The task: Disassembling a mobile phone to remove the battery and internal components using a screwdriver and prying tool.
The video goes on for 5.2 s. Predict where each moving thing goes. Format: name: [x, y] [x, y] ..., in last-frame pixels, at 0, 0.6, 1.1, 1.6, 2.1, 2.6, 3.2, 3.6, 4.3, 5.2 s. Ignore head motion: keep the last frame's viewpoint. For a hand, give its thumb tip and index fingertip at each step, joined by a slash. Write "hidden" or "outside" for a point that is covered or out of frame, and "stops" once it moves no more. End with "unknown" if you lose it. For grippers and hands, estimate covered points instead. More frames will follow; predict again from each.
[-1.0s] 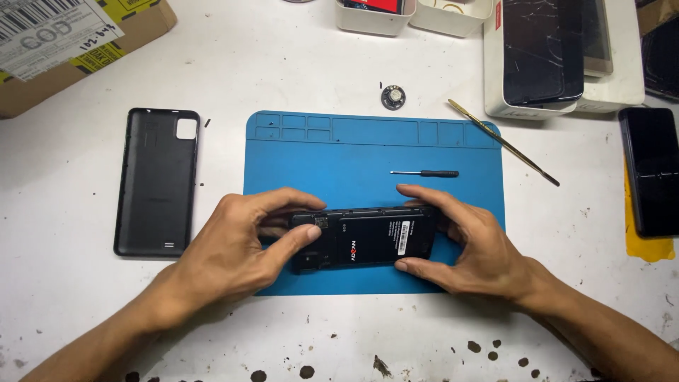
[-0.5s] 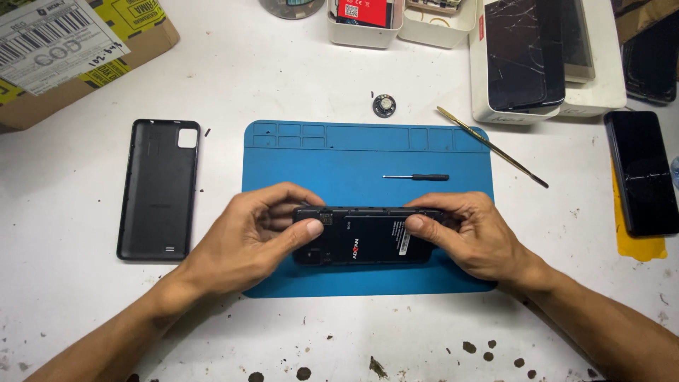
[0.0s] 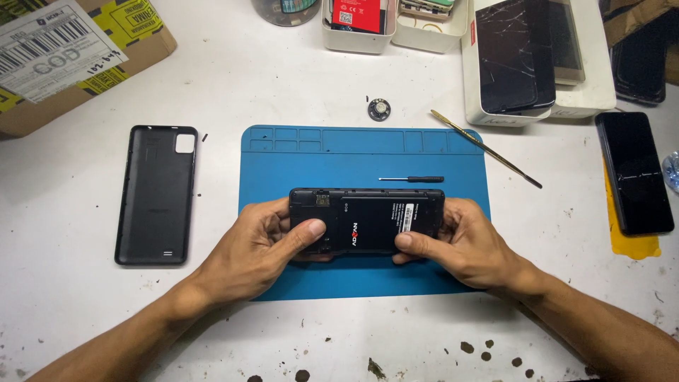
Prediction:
black smartphone without back cover: [366, 222] [370, 223] [366, 221] [364, 232] [372, 222] [370, 232] [374, 260] [373, 255] [361, 228] [370, 216]
left hand: [323, 225]/[345, 212] [317, 230]/[338, 207] [313, 229]/[316, 166] [305, 220]/[328, 195] [316, 222]/[342, 219] [324, 231]/[328, 196] [342, 256]/[346, 241] [339, 248]/[347, 229] [291, 192]/[330, 199] [305, 216]/[319, 194]
right hand: [398, 241]/[398, 232] [403, 239]/[408, 236] [408, 229]/[393, 217] [407, 286]/[396, 220] [414, 230]/[415, 256] [410, 235]/[427, 260] [380, 271]/[386, 253] [394, 235]/[385, 239] [400, 269]/[394, 190] [417, 223]/[404, 198]

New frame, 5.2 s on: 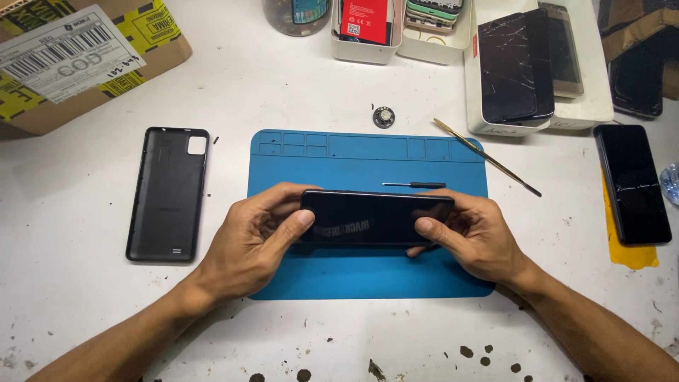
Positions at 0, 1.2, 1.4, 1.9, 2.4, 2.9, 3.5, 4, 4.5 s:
black smartphone without back cover: [373, 219] [379, 222] [380, 221] [367, 231] [367, 241] [362, 259] [361, 263] [364, 264] [358, 248]
left hand: [311, 216]/[325, 196] [253, 178]/[259, 222] [266, 200]/[278, 143] [313, 237]/[317, 218] [334, 265]/[333, 229] [343, 267]/[348, 258] [320, 271]/[343, 259] [317, 287]/[338, 208] [326, 257]/[336, 228]
right hand: [419, 226]/[407, 203] [418, 234]/[412, 216] [418, 235]/[410, 214] [405, 257]/[398, 223] [401, 256]/[395, 234] [366, 270]/[366, 248] [399, 272]/[383, 253] [399, 263]/[387, 253] [390, 310]/[413, 185]

